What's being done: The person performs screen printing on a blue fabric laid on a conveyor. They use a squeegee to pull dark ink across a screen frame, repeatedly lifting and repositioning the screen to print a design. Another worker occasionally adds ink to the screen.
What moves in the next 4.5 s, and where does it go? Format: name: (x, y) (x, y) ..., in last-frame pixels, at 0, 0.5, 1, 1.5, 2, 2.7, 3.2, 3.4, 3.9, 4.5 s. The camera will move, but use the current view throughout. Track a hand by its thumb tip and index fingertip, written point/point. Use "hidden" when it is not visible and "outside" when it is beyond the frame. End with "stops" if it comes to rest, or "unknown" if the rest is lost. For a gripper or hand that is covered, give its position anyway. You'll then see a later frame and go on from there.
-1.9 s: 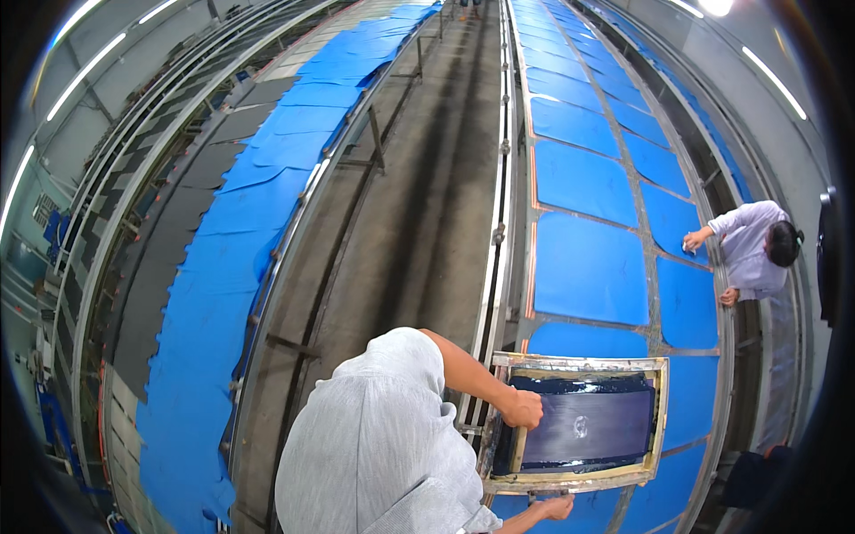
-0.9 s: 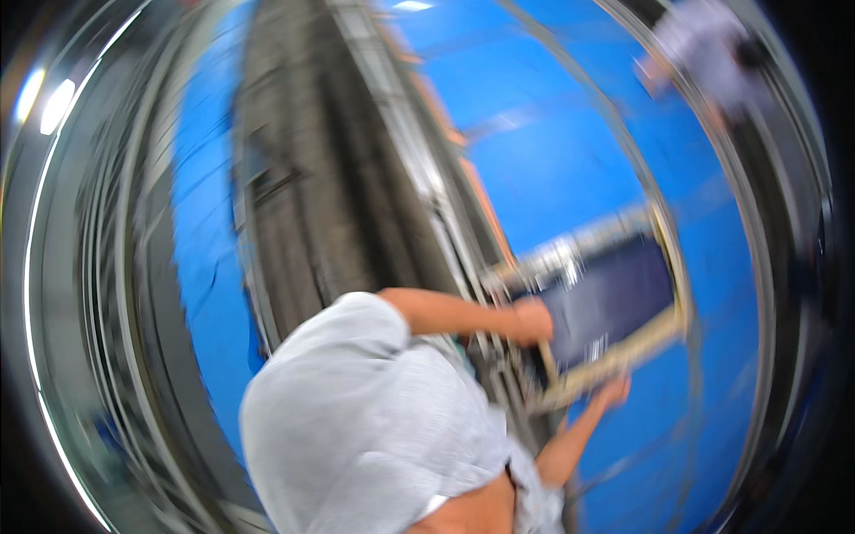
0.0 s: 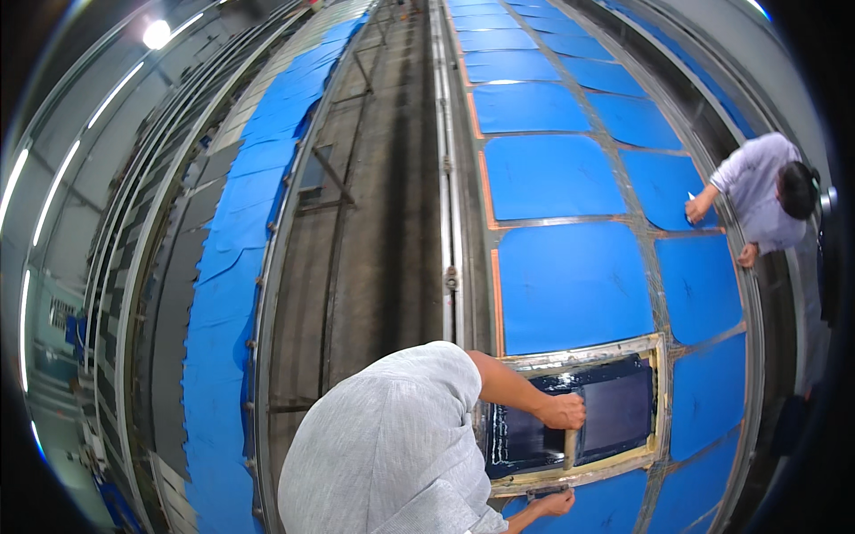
metal-framed printing screen: (574, 417) (582, 414) (582, 414) (582, 414) (582, 414) (582, 414) (580, 403) (583, 405) (580, 325) (570, 311)
wooden-handled squeegee: (572, 433) (641, 408) (639, 401) (500, 423) (633, 403) (542, 419) (520, 429) (516, 430) (518, 336) (509, 308)
left hand: (568, 422)/(570, 420) (637, 395)/(638, 397) (637, 386)/(637, 388) (500, 410)/(503, 415) (634, 387)/(635, 387) (540, 404)/(542, 407) (515, 411)/(517, 411) (507, 413)/(511, 414) (508, 318)/(511, 318) (502, 295)/(506, 297)
right hand: (574, 491)/(571, 490) (598, 487)/(607, 490) (635, 421)/(634, 417) (502, 439)/(503, 436) (631, 422)/(630, 416) (545, 435)/(545, 433) (580, 474)/(574, 474) (589, 483)/(583, 480) (590, 405)/(579, 404) (582, 385)/(579, 389)

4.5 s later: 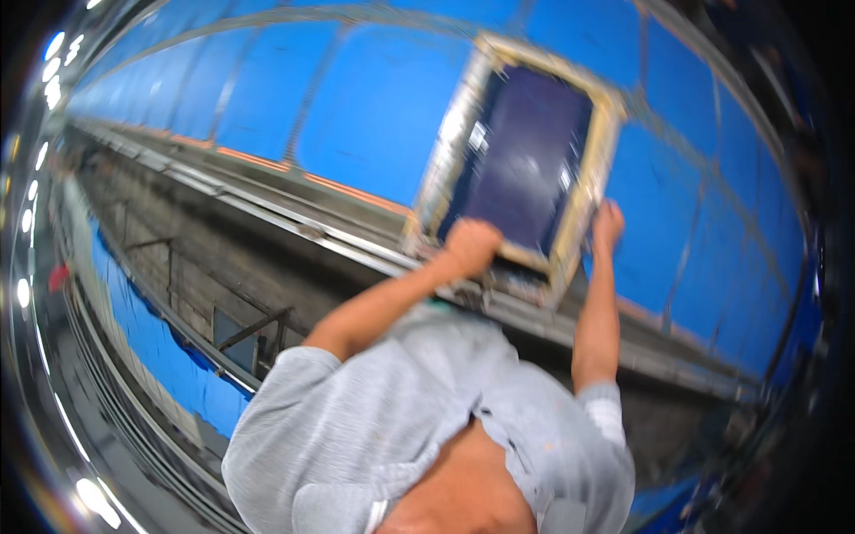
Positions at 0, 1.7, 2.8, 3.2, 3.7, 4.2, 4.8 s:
wooden-handled squeegee: (504, 251) (503, 233) (548, 117) (495, 256) (506, 250) (501, 249) (514, 174)
left hand: (486, 252)/(489, 247) (484, 226)/(491, 225) (525, 110)/(533, 111) (477, 249)/(484, 243) (477, 248)/(487, 242) (476, 248)/(479, 244) (490, 170)/(499, 167)
right hand: (601, 204)/(600, 207) (523, 239)/(519, 233) (565, 127)/(560, 123) (510, 259)/(511, 251) (603, 198)/(600, 199) (605, 203)/(601, 202) (599, 218)/(598, 218)

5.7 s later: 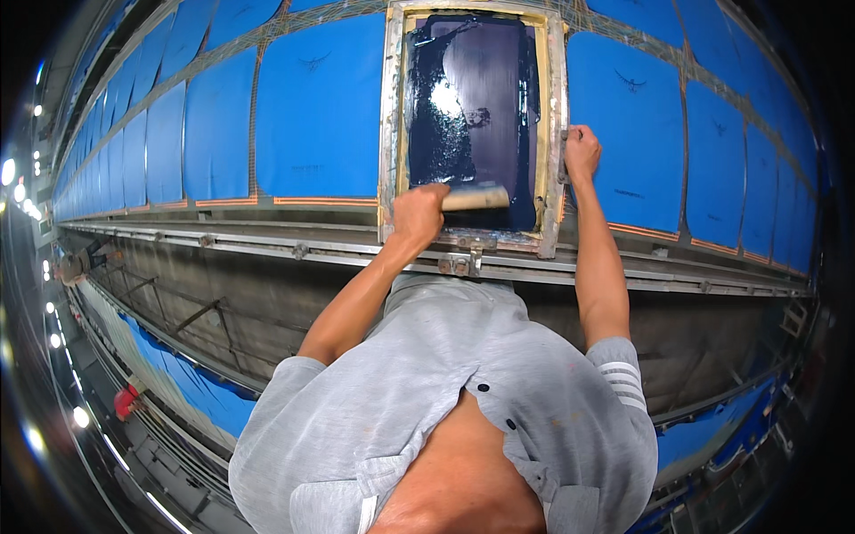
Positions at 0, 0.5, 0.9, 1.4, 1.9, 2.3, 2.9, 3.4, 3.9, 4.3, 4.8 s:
metal-framed printing screen: (473, 123) (471, 121) (470, 114) (470, 114) (470, 114) (470, 114) (470, 114) (473, 116) (433, 102) (354, 108) (344, 111)
wooden-handled squeegee: (460, 200) (470, 156) (480, 19) (477, 88) (473, 188) (482, 25) (474, 146) (473, 206) (423, 207) (323, 197) (316, 210)
left hand: (435, 203)/(447, 191) (451, 154)/(459, 144) (453, 22)/(458, 21) (451, 89)/(458, 87) (448, 188)/(453, 184) (456, 28)/(459, 27) (451, 148)/(455, 146) (446, 208)/(462, 196) (398, 210)/(414, 192) (304, 199)/(318, 184) (294, 212)/(310, 195)
right hand: (573, 126)/(572, 127) (569, 127)/(568, 128) (507, 28)/(515, 13) (503, 91)/(499, 90) (498, 191)/(493, 187) (507, 33)/(500, 32) (501, 147)/(495, 143) (553, 127)/(569, 122) (541, 102)/(544, 102) (445, 103)/(449, 104) (432, 102)/(438, 102)

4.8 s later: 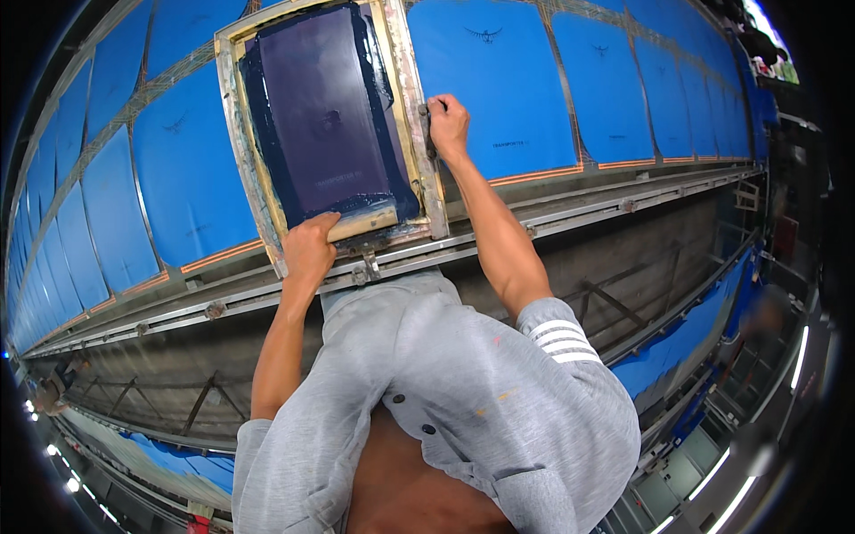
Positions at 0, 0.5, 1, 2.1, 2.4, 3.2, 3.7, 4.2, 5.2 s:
metal-framed printing screen: (331, 125) (338, 121) (340, 120) (340, 120) (340, 120) (340, 120) (352, 114) (295, 116) (274, 142)
wooden-handled squeegee: (349, 227) (361, 226) (323, 45) (361, 177) (338, 47) (351, 189) (371, 200) (304, 210) (258, 228)
left hand: (324, 237)/(337, 213) (340, 233)/(346, 210) (303, 58)/(313, 48) (339, 191)/(341, 181) (321, 66)/(321, 58) (332, 195)/(343, 183) (353, 208)/(356, 203) (292, 227)/(296, 215) (244, 244)/(247, 234)
right hand: (434, 98)/(434, 98) (440, 93)/(441, 95) (348, 36)/(354, 17) (380, 171)/(373, 168) (356, 48)/(358, 46) (377, 185)/(370, 177) (452, 91)/(455, 90) (402, 81)/(401, 88) (352, 116)/(352, 117)

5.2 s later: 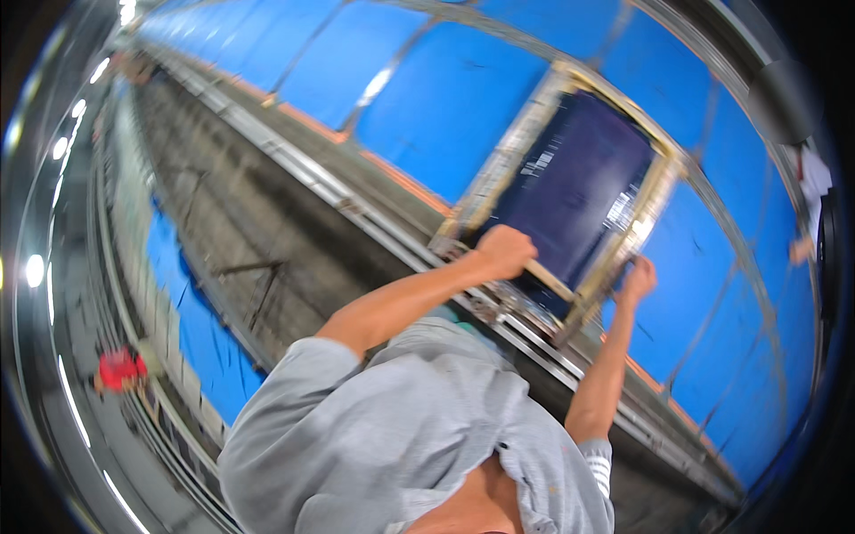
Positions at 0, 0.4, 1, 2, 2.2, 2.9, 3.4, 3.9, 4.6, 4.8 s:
metal-framed printing screen: (568, 200) (551, 192) (561, 192) (561, 192) (561, 192) (561, 192) (561, 192) (558, 191) (485, 118) (488, 120)
wooden-handled squeegee: (536, 270) (507, 273) (596, 158) (516, 263) (532, 234) (612, 113) (517, 261) (517, 263) (421, 184) (418, 184)
left hand: (512, 265)/(520, 261) (487, 264)/(507, 256) (579, 145)/(589, 145) (503, 251)/(520, 251) (516, 224)/(527, 227) (593, 105)/(600, 110) (505, 247)/(517, 248) (495, 254)/(516, 249) (396, 172)/(422, 169) (392, 171)/(419, 170)
right hand: (636, 258)/(633, 256) (628, 244)/(624, 245) (647, 215)/(660, 215) (534, 277)/(534, 270) (552, 250)/(551, 245) (626, 132)/(624, 130) (530, 272)/(535, 260) (640, 243)/(636, 245) (569, 176)/(562, 186) (574, 176)/(564, 190)

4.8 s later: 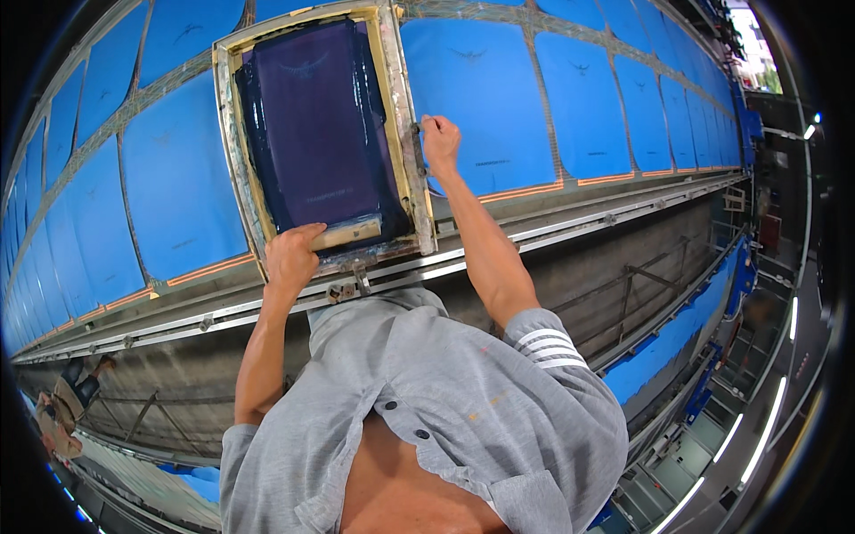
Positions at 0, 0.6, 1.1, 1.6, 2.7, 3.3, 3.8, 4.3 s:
wooden-handled squeegee: (331, 236) (339, 245) (333, 207) (318, 31) (314, 102) (313, 71) (341, 242) (343, 239)
left hand: (304, 247)/(320, 226) (315, 259)/(327, 237) (315, 215)/(321, 192) (293, 42)/(299, 38) (293, 109)/(301, 106) (289, 76)/(293, 72) (323, 245)/(328, 235) (323, 250)/(331, 231)
right hand: (426, 117)/(427, 132) (422, 114)/(421, 120) (425, 115)/(429, 116) (329, 42)/(331, 30) (336, 99)/(334, 98) (331, 69)/(328, 68) (350, 238)/(348, 217) (433, 101)/(429, 107)

